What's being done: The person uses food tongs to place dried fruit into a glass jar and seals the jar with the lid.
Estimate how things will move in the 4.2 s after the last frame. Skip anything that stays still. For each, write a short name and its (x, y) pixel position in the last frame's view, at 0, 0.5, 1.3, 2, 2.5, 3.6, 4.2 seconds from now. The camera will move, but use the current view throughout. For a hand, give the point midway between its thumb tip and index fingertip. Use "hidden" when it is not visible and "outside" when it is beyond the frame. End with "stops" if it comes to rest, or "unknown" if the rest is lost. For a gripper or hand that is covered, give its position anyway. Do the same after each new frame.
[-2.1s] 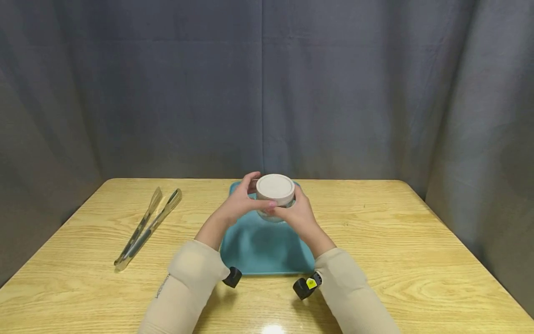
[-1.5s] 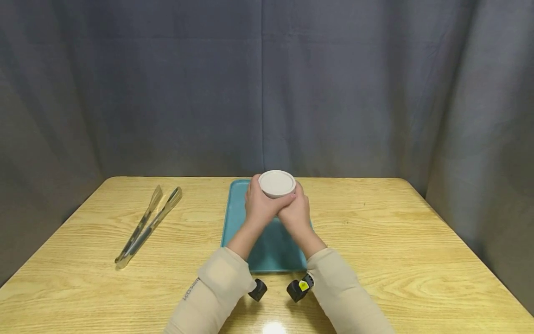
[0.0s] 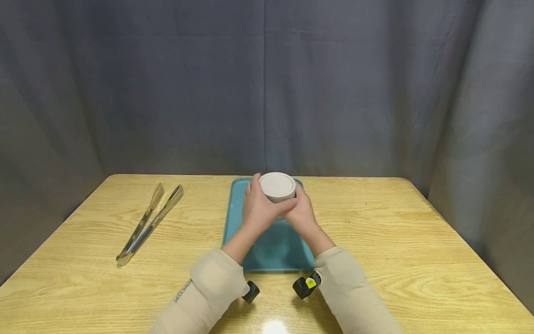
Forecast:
white round jar lid: (277, 186) (278, 185) (277, 189) (280, 187) (316, 178) (354, 199) (355, 201)
clear glass jar: hidden (277, 206) (275, 209) (278, 207) (313, 198) (350, 214) (351, 215)
left hand: (278, 184) (281, 186) (281, 189) (276, 184) (225, 176) unknown
right hand: (280, 190) (278, 191) (278, 194) (281, 192) (312, 185) (348, 201) (352, 203)

